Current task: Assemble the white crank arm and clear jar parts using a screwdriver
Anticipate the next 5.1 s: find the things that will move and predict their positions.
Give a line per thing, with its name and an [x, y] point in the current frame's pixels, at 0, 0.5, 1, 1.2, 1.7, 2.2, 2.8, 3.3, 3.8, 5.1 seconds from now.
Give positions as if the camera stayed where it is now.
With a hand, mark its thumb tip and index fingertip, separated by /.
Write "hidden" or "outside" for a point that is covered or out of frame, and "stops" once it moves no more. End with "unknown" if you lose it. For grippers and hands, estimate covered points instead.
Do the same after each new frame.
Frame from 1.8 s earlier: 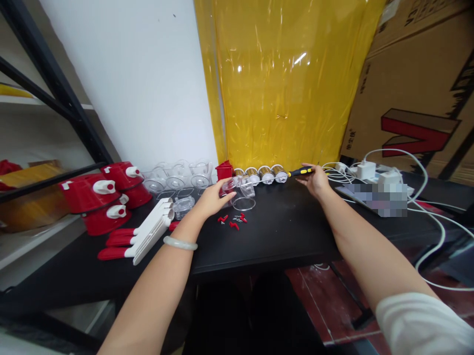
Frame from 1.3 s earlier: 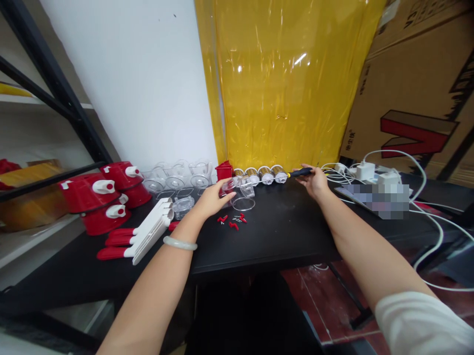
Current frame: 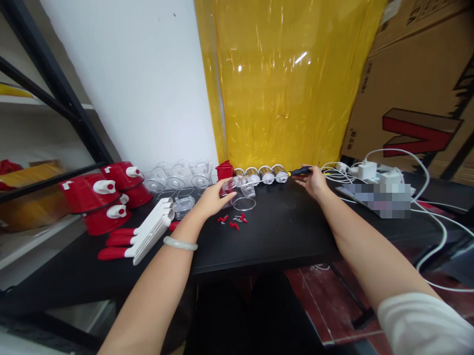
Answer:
right hand: [308, 169]/[302, 166] [309, 168]/[304, 164] [313, 162]/[305, 162] [308, 164]/[307, 162] [310, 163]/[310, 161] [313, 160]/[314, 165] [313, 161]/[312, 164] [313, 158]/[313, 165] [305, 164]/[312, 164] [316, 159]/[307, 162]

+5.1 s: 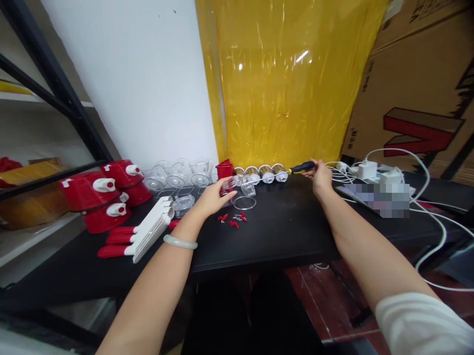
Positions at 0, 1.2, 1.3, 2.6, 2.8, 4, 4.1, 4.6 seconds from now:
right hand: [316, 158]/[308, 161] [309, 161]/[305, 163] [308, 159]/[305, 164] [305, 160]/[305, 164] [311, 159]/[304, 166] [308, 160]/[304, 165] [310, 159]/[304, 167] [313, 157]/[306, 169]

